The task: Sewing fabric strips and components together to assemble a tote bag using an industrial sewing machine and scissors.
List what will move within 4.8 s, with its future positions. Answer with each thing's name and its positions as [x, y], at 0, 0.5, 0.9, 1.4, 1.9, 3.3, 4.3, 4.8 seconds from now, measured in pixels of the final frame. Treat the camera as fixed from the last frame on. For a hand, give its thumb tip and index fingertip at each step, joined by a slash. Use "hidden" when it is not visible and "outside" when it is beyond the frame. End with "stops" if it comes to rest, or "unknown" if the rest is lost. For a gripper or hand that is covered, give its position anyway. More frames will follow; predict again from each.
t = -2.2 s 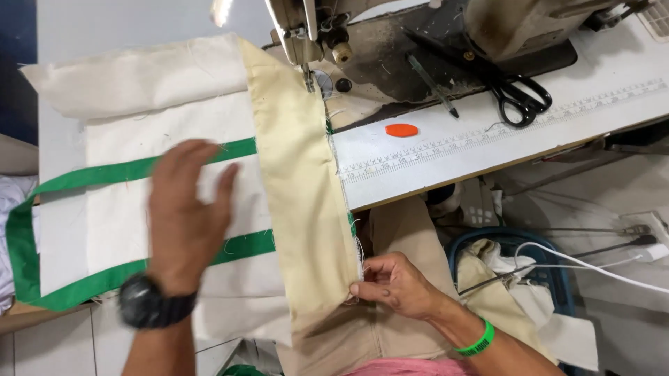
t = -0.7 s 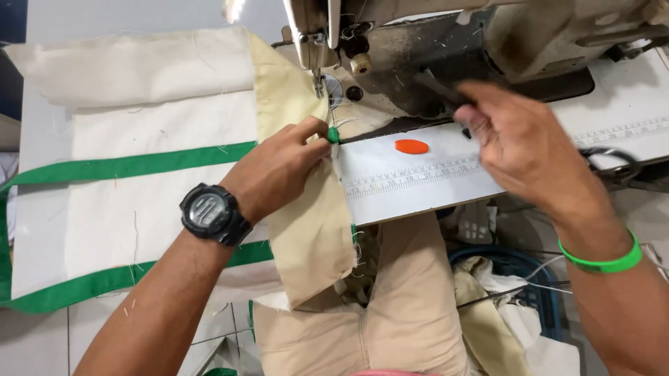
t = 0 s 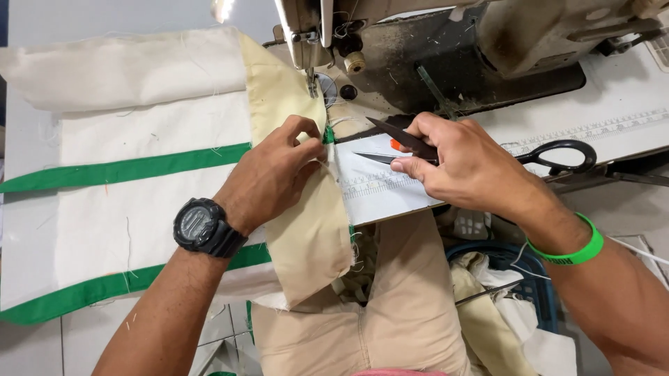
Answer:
cream tote bag with green straps: [199, 172] [200, 187] [205, 192] [204, 190] [207, 199] [211, 185] [213, 188] [200, 186]
black tailor scissors: [486, 159] [498, 194] [486, 208] [478, 233] [477, 235] [478, 198] [465, 202] [455, 206]
left hand: [321, 164]/[317, 158] [374, 275]/[354, 274] [368, 254]/[350, 244] [342, 260]/[345, 251] [353, 244]/[341, 240] [345, 210]/[339, 213] [402, 282]/[397, 272] [339, 264]/[358, 246]
right hand: [394, 168]/[410, 151] [402, 214]/[414, 190] [397, 224]/[419, 212] [395, 236]/[419, 228] [390, 239]/[415, 228] [379, 211]/[413, 197] [373, 227]/[403, 207] [374, 229]/[399, 220]

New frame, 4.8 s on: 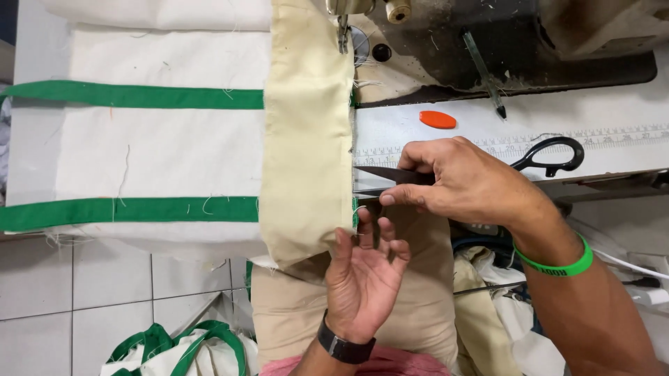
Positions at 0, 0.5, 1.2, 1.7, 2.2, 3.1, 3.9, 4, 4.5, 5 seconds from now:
black tailor scissors: [476, 183] [464, 184] [460, 196] [461, 207] [463, 204] [542, 119] [571, 97] stops
left hand: [340, 230]/[362, 215] [339, 210]/[362, 209] [333, 202]/[347, 210] [339, 206]/[350, 214] [347, 209]/[356, 217] [393, 261]/[430, 274] [313, 114]/[317, 96] [319, 113]/[322, 97] [333, 117]/[339, 99] [347, 142]/[349, 110]
right hand: [383, 198]/[410, 192] [374, 201]/[400, 195] [370, 206]/[397, 202] [372, 206]/[406, 200] [363, 189]/[399, 190] [452, 81]/[467, 65] [381, 246]/[380, 238] [366, 245]/[362, 244] [335, 227]/[328, 228] [356, 267]/[336, 249]

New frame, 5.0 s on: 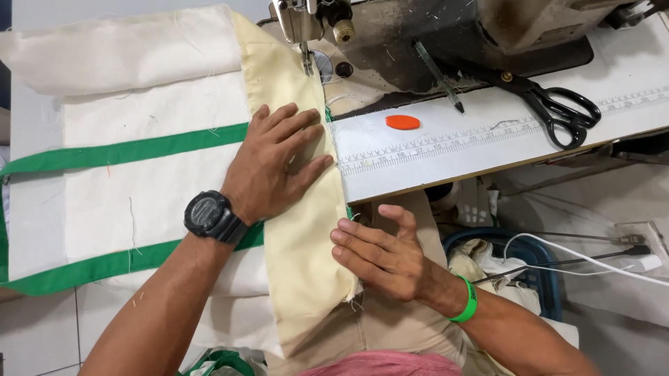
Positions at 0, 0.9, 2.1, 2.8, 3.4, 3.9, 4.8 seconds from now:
cream tote bag with green straps: [204, 167] [239, 168] [242, 170] [250, 173] [246, 161] [229, 150] [204, 140]
left hand: [328, 158]/[325, 129] [279, 45]/[278, 47] [270, 53]/[275, 38] [290, 66]/[303, 37] [285, 52]/[292, 29] [271, 21]/[276, 11] [337, 149]/[324, 100]
right hand: [349, 271]/[329, 257] [369, 238]/[345, 233] [364, 237]/[343, 233] [367, 238]/[343, 236] [362, 219]/[337, 215] [358, 207]/[331, 202] [358, 227]/[333, 218]

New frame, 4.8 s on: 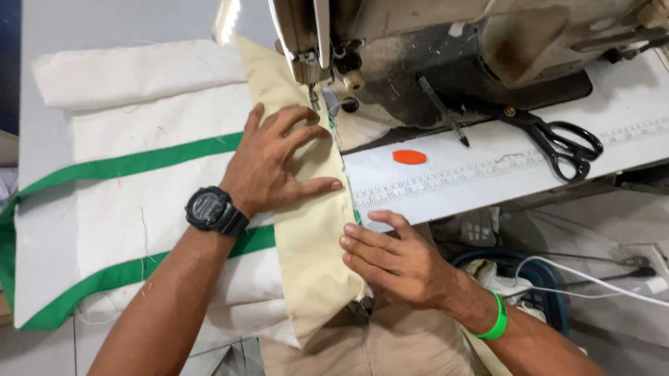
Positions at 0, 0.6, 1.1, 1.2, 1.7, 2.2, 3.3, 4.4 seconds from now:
cream tote bag with green straps: [209, 180] [194, 187] [200, 185] [203, 187] [204, 192] [205, 186] [188, 177] [196, 167]
left hand: [342, 185]/[328, 136] [324, 136]/[300, 92] [333, 136]/[301, 83] [334, 135]/[301, 85] [334, 136]/[306, 86] [333, 131]/[303, 85] [294, 86]/[296, 78] [288, 82]/[308, 67]
right hand: [365, 268]/[340, 258] [366, 255]/[346, 254] [364, 255]/[345, 247] [361, 254]/[345, 245] [364, 254]/[348, 247] [361, 249]/[346, 241] [353, 224]/[337, 219] [360, 220]/[345, 213]

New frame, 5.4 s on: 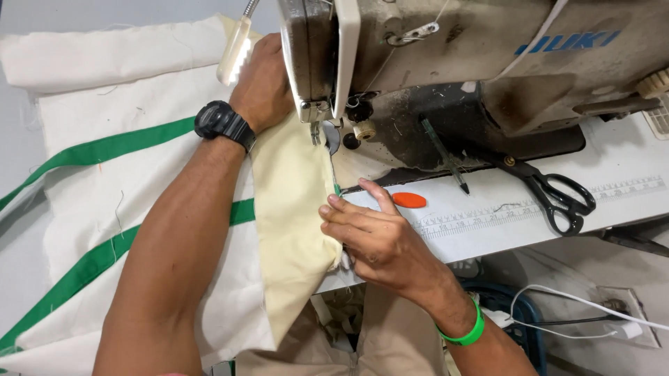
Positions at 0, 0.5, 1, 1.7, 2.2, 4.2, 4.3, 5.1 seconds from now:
cream tote bag with green straps: [172, 193] [161, 166] [170, 162] [174, 149] [170, 135] [148, 122] [151, 125] [66, 164]
left hand: [302, 78]/[307, 55] [282, 61]/[299, 43] [294, 121]/[299, 118] [306, 118]/[309, 98] [304, 92]/[304, 69] [330, 163]/[304, 97] [330, 164]/[304, 96] [231, 150]/[175, 90]
right hand: [351, 233]/[325, 229] [349, 216]/[319, 202] [342, 224]/[326, 222] [347, 211]/[329, 216] [354, 201]/[322, 192] unknown

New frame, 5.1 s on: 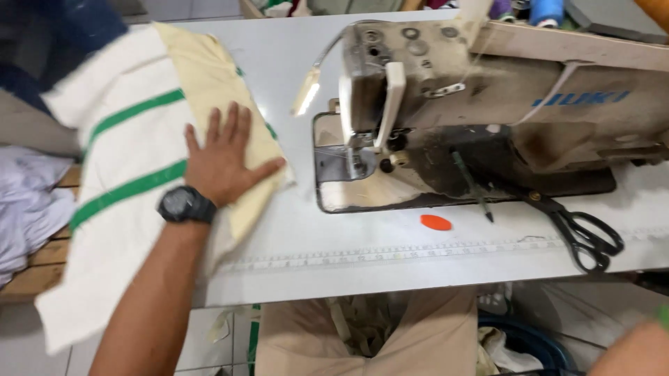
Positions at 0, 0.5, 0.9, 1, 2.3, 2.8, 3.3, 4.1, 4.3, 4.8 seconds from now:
cream tote bag with green straps: [167, 162] [169, 246] [175, 267] [172, 264] [187, 253] [174, 263] [226, 291] [248, 295] [243, 293] [247, 299]
black tailor scissors: [554, 212] [554, 208] [486, 317] [435, 323] [501, 174] stops
left hand: [287, 161]/[248, 111] [280, 230]/[240, 177] [290, 262]/[246, 211] [291, 265]/[244, 217] [176, 186]/[181, 170] [163, 139]/[156, 144] [157, 214]/[143, 211] [183, 185]/[179, 204] [179, 182]/[179, 196] [166, 184]/[175, 191]

